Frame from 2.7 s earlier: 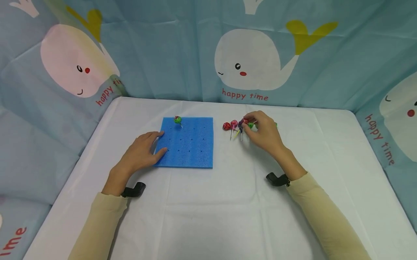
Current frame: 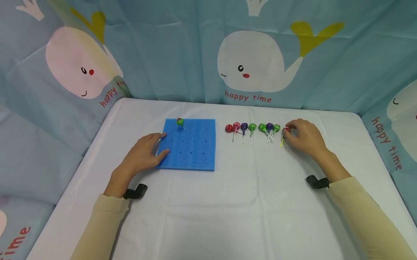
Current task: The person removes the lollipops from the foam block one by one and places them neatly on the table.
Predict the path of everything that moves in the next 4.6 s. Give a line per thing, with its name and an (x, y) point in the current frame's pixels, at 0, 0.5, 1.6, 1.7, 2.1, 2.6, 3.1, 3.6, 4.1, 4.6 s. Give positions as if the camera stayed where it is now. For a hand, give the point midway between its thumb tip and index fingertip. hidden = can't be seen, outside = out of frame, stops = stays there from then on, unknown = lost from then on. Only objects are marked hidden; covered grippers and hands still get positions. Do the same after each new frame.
right hand: (284, 129) (279, 127) (224, 130) (218, 129) (197, 126) (181, 123) (174, 123) (173, 122) (174, 121) (175, 118)

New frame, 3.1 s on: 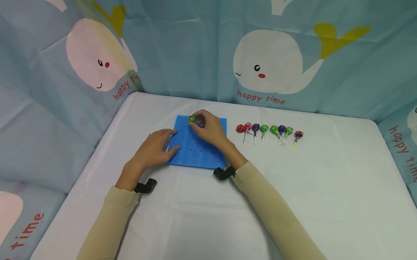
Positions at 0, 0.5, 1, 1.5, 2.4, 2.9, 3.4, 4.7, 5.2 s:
green lollipop: (192, 119) (192, 119) (193, 118) (194, 117) (234, 121) (262, 129) (291, 131) (311, 133) (312, 134)
right hand: (187, 120) (186, 119) (187, 118) (188, 115) (229, 120) (257, 129) (287, 131) (307, 133) (307, 133)

